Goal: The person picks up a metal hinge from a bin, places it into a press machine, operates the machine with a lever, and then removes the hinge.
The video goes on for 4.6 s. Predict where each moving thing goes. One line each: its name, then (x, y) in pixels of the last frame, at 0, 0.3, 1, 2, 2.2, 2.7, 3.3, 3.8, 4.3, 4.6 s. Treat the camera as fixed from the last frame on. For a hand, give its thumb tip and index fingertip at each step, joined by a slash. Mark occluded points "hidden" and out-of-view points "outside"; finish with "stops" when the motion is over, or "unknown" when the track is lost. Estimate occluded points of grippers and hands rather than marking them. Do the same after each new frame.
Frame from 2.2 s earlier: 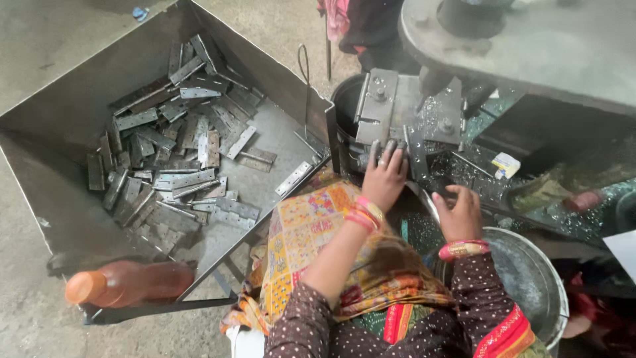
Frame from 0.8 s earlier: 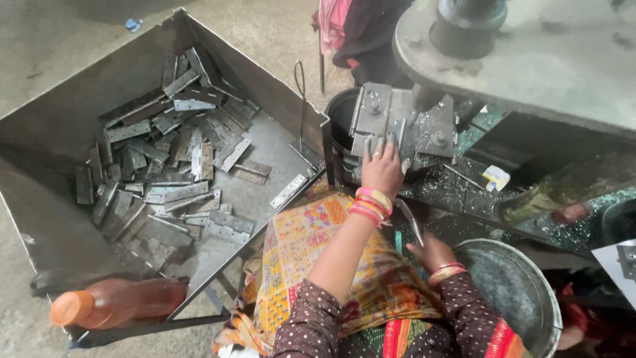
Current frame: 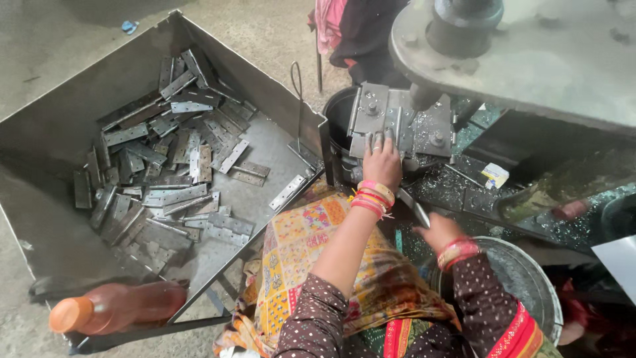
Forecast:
metal press lever: (415, 209) (412, 218) (416, 209) (437, 215) (443, 215) (429, 218) (422, 217) (424, 216) (419, 215) (418, 229)
steel hinge: (399, 127) (397, 123) (402, 114) (405, 108) (405, 108) (405, 108) (405, 108) (405, 108) (405, 108) hidden
steel hinge: (232, 224) (232, 224) (232, 224) (228, 228) (225, 232) (355, 143) (391, 156) (397, 147) (395, 137) (397, 129)
steel hinge: (226, 236) (226, 236) (226, 236) (242, 234) (234, 236) (365, 145) (412, 156) (412, 156) (412, 156) hidden
left hand: (394, 157)/(391, 142) (394, 157)/(391, 144) (398, 145)/(395, 134) (233, 218)/(239, 211) (233, 227)/(238, 223) (361, 162)/(364, 142) (417, 187)/(394, 165) (405, 164)/(400, 148) (401, 160)/(396, 144) (405, 151)/(397, 140)
right hand: (415, 232)/(430, 229) (410, 241)/(427, 239) (413, 233)/(431, 232) (431, 227)/(449, 223) (435, 226)/(453, 220) (422, 229)/(438, 222) (416, 229)/(432, 221) (419, 230)/(436, 220) (418, 238)/(436, 233) (417, 243)/(431, 241)

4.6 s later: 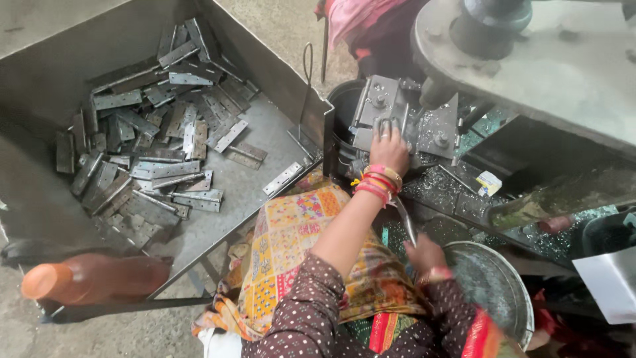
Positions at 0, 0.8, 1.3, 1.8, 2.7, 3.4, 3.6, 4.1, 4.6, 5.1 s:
metal press lever: (407, 224) (410, 215) (406, 223) (416, 217) (415, 213) (407, 211) (402, 225) (407, 222) (405, 218) (410, 222)
steel hinge: hidden hidden hidden (410, 171) (406, 144) (405, 138) (405, 138) (407, 123) (406, 106) (407, 100)
left hand: (405, 146)/(398, 134) (401, 141)/(400, 133) (399, 135)/(398, 128) (399, 187)/(400, 176) (405, 167)/(397, 148) (396, 162)/(395, 147) (396, 161)/(395, 149) (402, 148)/(398, 135) (406, 139)/(402, 131) (403, 130)/(403, 123)
right hand: (405, 238)/(419, 236) (400, 232)/(418, 227) (400, 236)/(415, 239) (427, 206)/(444, 201) (425, 209)/(437, 206) (403, 232)/(419, 229) (399, 239)/(412, 237) (403, 240)/(417, 235) (402, 237)/(416, 234) (408, 239)/(420, 237)

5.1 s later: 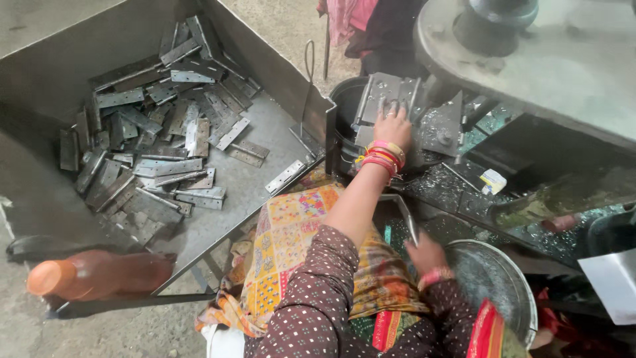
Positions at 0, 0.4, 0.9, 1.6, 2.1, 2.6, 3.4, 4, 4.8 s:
metal press lever: (408, 221) (425, 217) (436, 220) (432, 223) (424, 221) (423, 218) (412, 214) (412, 214) (406, 224)
steel hinge: hidden (182, 200) (182, 200) (190, 185) (207, 186) (315, 132) (411, 139) (411, 139) (412, 129)
steel hinge: hidden hidden hidden hidden (228, 181) (323, 135) (417, 151) (417, 151) hidden
steel hinge: (173, 167) (173, 167) (169, 157) (188, 172) stops
left hand: (404, 129)/(404, 123) (324, 151)/(324, 140) (176, 169)/(169, 159) (210, 186)/(200, 176) (219, 192)/(219, 184) (304, 162)/(310, 146) (407, 167)/(402, 150) (401, 165)/(401, 151) (403, 152)/(402, 141)
right hand: (407, 238)/(418, 236) (415, 231)/(433, 238) (424, 235)/(442, 243) (422, 237)/(439, 242) (415, 236)/(431, 240) (414, 231)/(433, 233) (404, 232)/(423, 232) (404, 238)/(423, 232) (403, 240)/(419, 240)

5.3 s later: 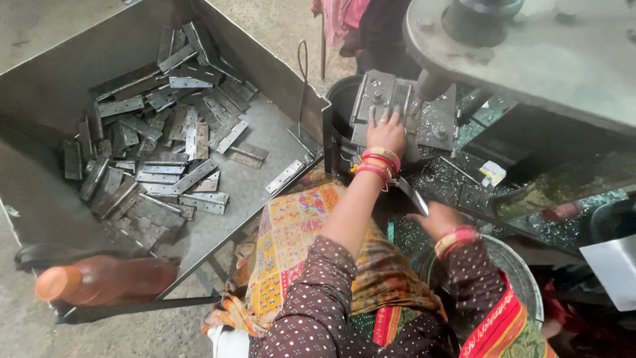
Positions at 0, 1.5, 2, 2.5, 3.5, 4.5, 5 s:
steel hinge: hidden hidden (411, 154) (402, 130) (401, 130) (404, 113) (405, 101)
left hand: (398, 133)/(399, 127) (400, 125)/(401, 123) (398, 171)/(400, 158) (400, 141)/(396, 127) (395, 157)/(394, 140) (398, 142)/(396, 129) (402, 132)/(401, 122)

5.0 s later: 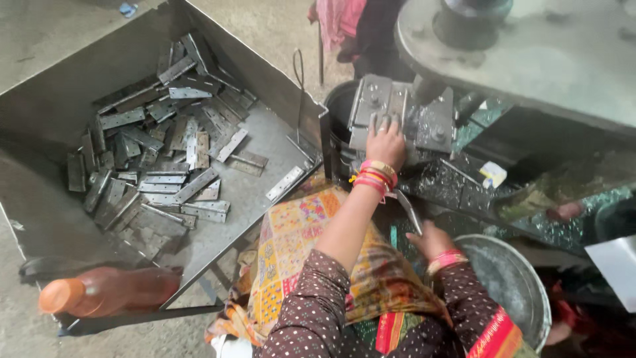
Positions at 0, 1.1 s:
metal press lever: (409, 213) (441, 211)
steel hinge: (402, 107) (413, 93)
left hand: (400, 138)/(399, 128) (205, 180)/(203, 169)
right hand: (408, 231)/(422, 227) (432, 223)/(453, 219)

